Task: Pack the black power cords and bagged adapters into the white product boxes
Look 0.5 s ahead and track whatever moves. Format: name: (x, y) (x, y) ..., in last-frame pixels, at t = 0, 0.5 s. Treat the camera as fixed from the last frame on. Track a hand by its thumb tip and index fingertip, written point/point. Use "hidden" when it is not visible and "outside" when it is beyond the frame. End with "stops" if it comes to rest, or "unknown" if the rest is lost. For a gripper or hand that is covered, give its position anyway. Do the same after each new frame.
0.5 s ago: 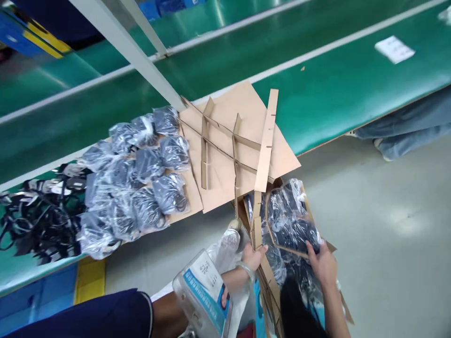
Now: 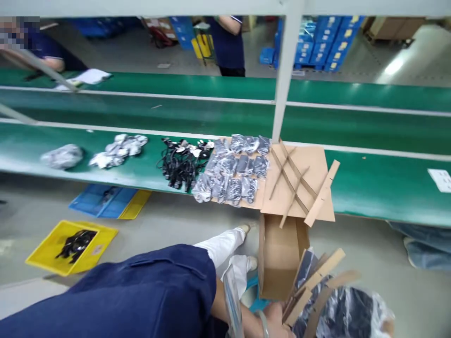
cardboard tray of bagged adapters: (292, 253) (282, 223)

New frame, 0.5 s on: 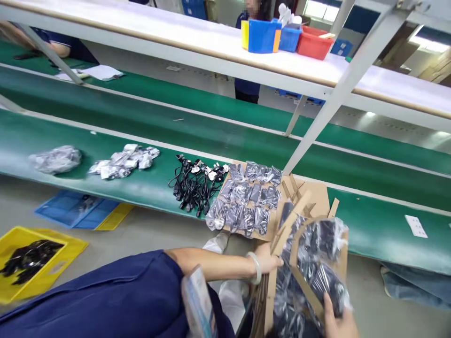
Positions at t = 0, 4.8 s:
cardboard tray of bagged adapters: (310, 272) (273, 221)
right hand: (319, 279)/(324, 287) (279, 288)/(276, 265)

